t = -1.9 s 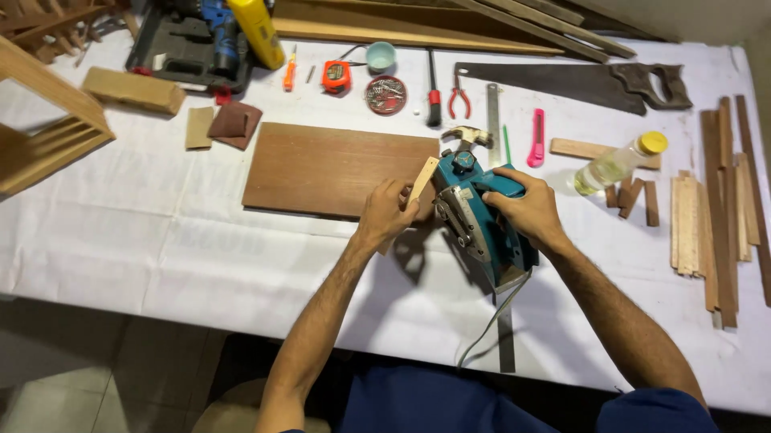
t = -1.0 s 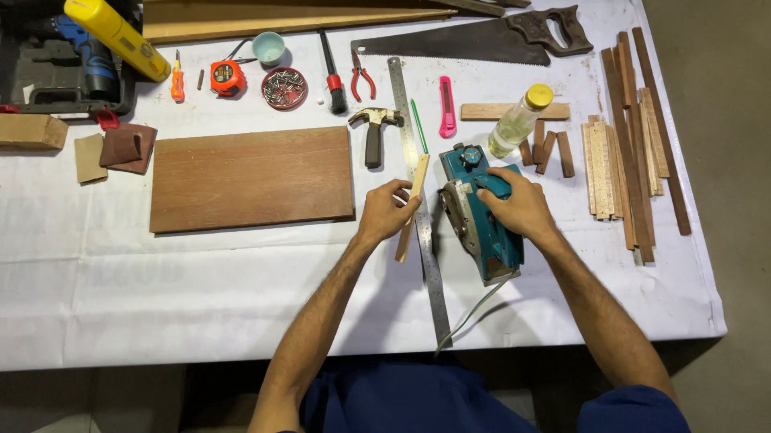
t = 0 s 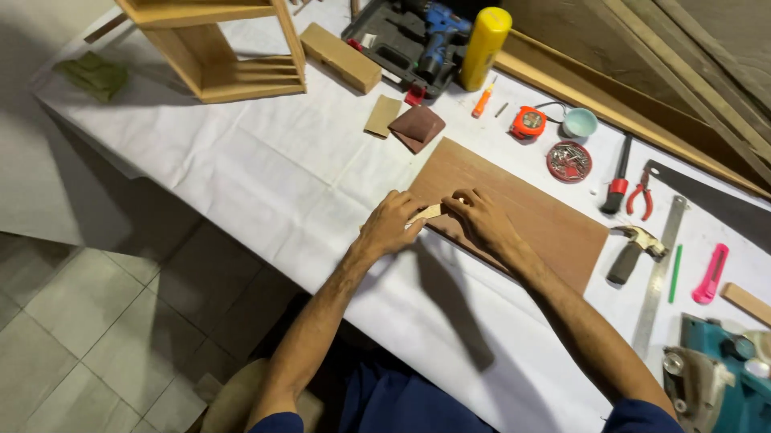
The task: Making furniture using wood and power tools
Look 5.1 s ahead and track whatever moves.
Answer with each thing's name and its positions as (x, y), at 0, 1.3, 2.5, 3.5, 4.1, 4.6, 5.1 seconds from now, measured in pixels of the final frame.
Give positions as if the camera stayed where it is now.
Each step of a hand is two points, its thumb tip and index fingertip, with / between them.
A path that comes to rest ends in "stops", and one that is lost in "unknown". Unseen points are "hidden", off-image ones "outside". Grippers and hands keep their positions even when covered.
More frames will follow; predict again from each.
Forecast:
thin pale wooden strip: (424, 215) (337, 156) (283, 145) stops
left hand: (421, 221)/(423, 206) (334, 156)/(329, 142) (666, 294)/(696, 281) outside outside outside outside
right hand: (453, 212)/(444, 206) (359, 145)/(349, 132) (694, 308)/(714, 281) outside outside outside outside

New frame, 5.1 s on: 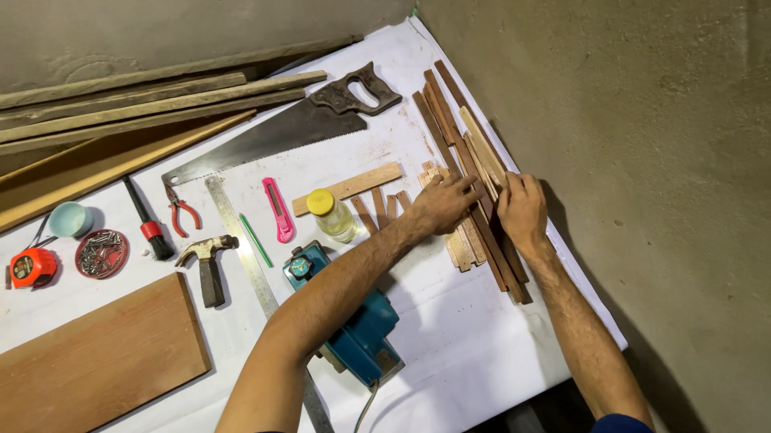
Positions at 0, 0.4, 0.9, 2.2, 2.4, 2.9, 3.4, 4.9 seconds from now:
teal electric planer: (347, 318) (347, 318) (347, 318) (347, 318) (347, 318) (329, 323) (349, 310) (273, 336)
thin pale wooden strip: (487, 150) (453, 175) (260, 302) (131, 352) (115, 358) (109, 361) (109, 361) (121, 363)
left hand: (468, 216)/(482, 190) (461, 206)/(485, 194) (292, 314)/(299, 300) (141, 356)/(138, 342) (137, 362)/(132, 345) (212, 368)/(211, 348) (300, 351)/(289, 313) (117, 373)/(105, 359)
right hand: (504, 189)/(509, 174) (499, 209)/(494, 196) (322, 320)/(316, 296) (153, 355)/(146, 338) (146, 361)/(136, 338) (237, 355)/(231, 327) (315, 334)/(327, 309) (189, 376)/(225, 383)

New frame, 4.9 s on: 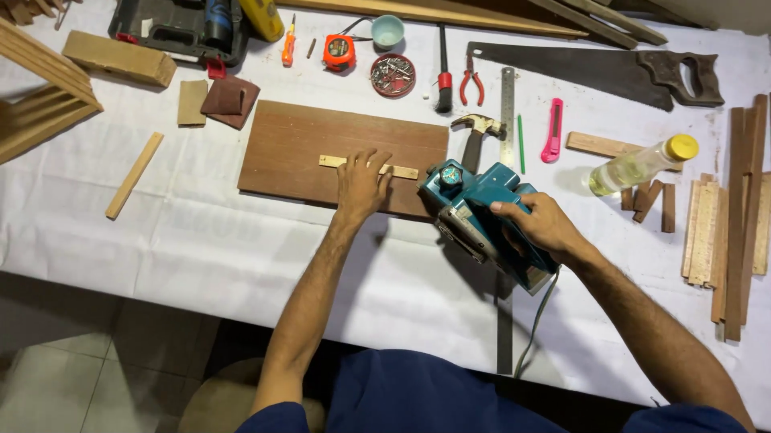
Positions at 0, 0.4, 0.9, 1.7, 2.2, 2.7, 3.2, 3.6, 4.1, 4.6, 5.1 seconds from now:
teal electric planer: (488, 223) (486, 208) (464, 187) (415, 174) (392, 168) (368, 167) (409, 171) (498, 208) (505, 216) (478, 202) (453, 192)
thin pale wooden strip: (369, 167) (374, 162) (371, 161) hidden hidden hidden hidden (380, 165) (383, 173) (389, 168) (368, 158)
left hand: (390, 171)/(388, 155) (386, 172)/(389, 161) (378, 170)/(375, 155) (322, 155)/(320, 142) (290, 149)/(288, 139) (272, 159)/(269, 150) (316, 165)/(317, 161) (374, 163)/(377, 152) (375, 166)/(379, 165) (388, 168)/(389, 164) (350, 154)/(345, 134)
right hand: (496, 205)/(507, 230) (485, 190)/(500, 205) (468, 167)/(474, 174) (396, 152)/(406, 159) (357, 150)/(374, 155) (319, 146)/(335, 152) (375, 141)/(382, 156) (485, 178)/(489, 192) (511, 200)/(511, 208) (479, 184)/(482, 188) (445, 167)/(450, 172)

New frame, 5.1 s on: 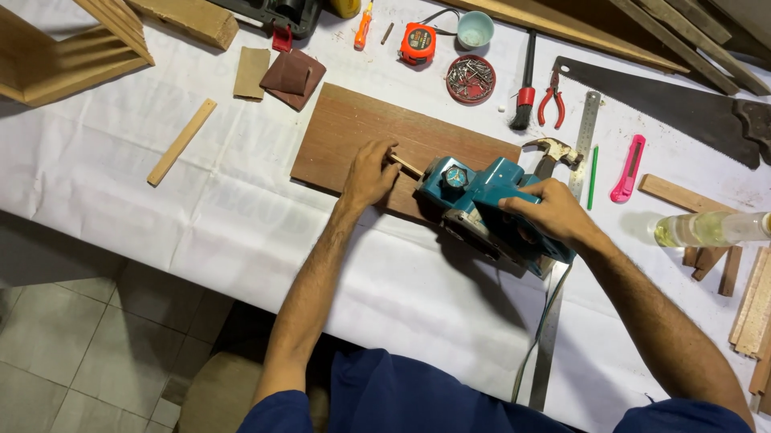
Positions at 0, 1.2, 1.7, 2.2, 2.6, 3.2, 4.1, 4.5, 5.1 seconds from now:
teal electric planer: (492, 213) (404, 180) (483, 197) (539, 248) (528, 246) (476, 223) (412, 184) (398, 174) (449, 199)
thin pale wooden strip: (412, 168) hidden hidden (431, 189) (431, 190) (402, 177) hidden hidden (376, 165)
left hand: (398, 166)/(395, 143) (331, 166)/(333, 150) (403, 187)/(409, 166) (422, 188)/(420, 181) (421, 189)/(421, 183) (387, 171)/(396, 167) (341, 158)/(346, 154) (329, 158)/(334, 153) (382, 194)/(386, 179)
right hand: (506, 205)/(507, 207) (405, 156)/(412, 168) (491, 176)/(494, 193) (556, 232)/(553, 239) (545, 234)/(543, 244) (485, 202)/(487, 217) (411, 162)/(418, 175) (388, 152)/(399, 163) (452, 172)/(455, 186)

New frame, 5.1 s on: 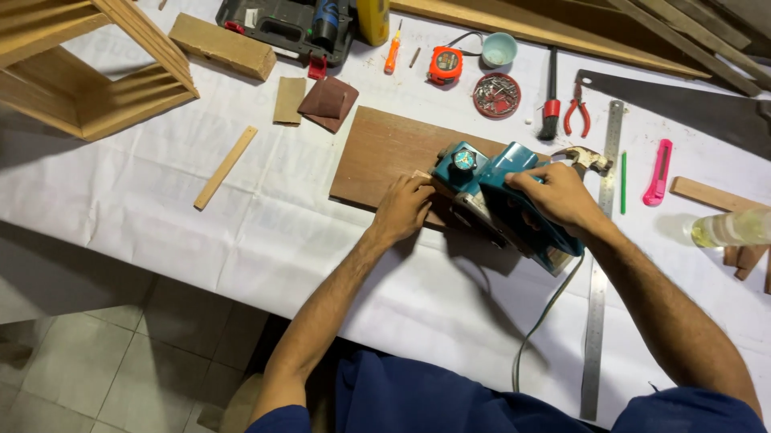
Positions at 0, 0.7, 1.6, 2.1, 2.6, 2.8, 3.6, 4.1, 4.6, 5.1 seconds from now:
teal electric planer: (506, 204) (580, 255) (540, 235) (507, 219) (475, 200) (469, 197) (583, 245) (677, 315) (685, 321) (702, 328)
thin pale wooden strip: (423, 177) (460, 201) (462, 193) (429, 178) (439, 181) (444, 182) (464, 188) (477, 190) stops
left hand: (430, 204)/(433, 190) (457, 197)/(459, 196) (460, 193)/(463, 181) (412, 178)/(413, 162) (391, 175)/(392, 159) (387, 174)/(389, 158) (516, 211)/(524, 191) (649, 294)/(659, 259) (675, 302)/(683, 269) (666, 290)/(686, 262)
right hand: (509, 178)/(509, 192) (605, 239)/(604, 260) (563, 217)/(563, 236) (520, 195)/(521, 212) (483, 176)/(486, 193) (473, 168)/(478, 190) (610, 220)/(601, 245) (739, 302)/(712, 318) (763, 310)/(731, 323) (756, 285)/(769, 277)

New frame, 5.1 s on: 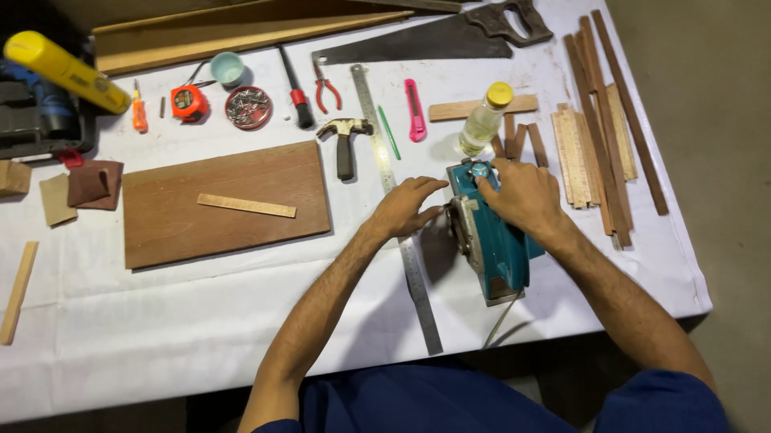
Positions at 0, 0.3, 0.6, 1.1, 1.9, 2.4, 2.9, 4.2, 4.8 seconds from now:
thin pale wooden strip: (247, 206) (247, 206) (245, 209) (199, 216) (26, 293) (25, 290) (6, 311) hidden hidden
left hand: (442, 213)/(446, 184) (374, 213)/(372, 193) (278, 210)/(274, 195) (217, 217)/(213, 211) (75, 295)/(48, 287) (81, 292)/(61, 285) (86, 246)/(69, 236) (516, 195)/(520, 180) (547, 182)/(570, 159)
right hand: (478, 181)/(492, 168) (378, 198)/(379, 181) (302, 216)/(304, 204) (241, 207)/(240, 203) (83, 262)/(74, 263) (75, 263)/(66, 262) (105, 227)/(89, 216) (534, 173)/(539, 155) (583, 212)/(589, 162)

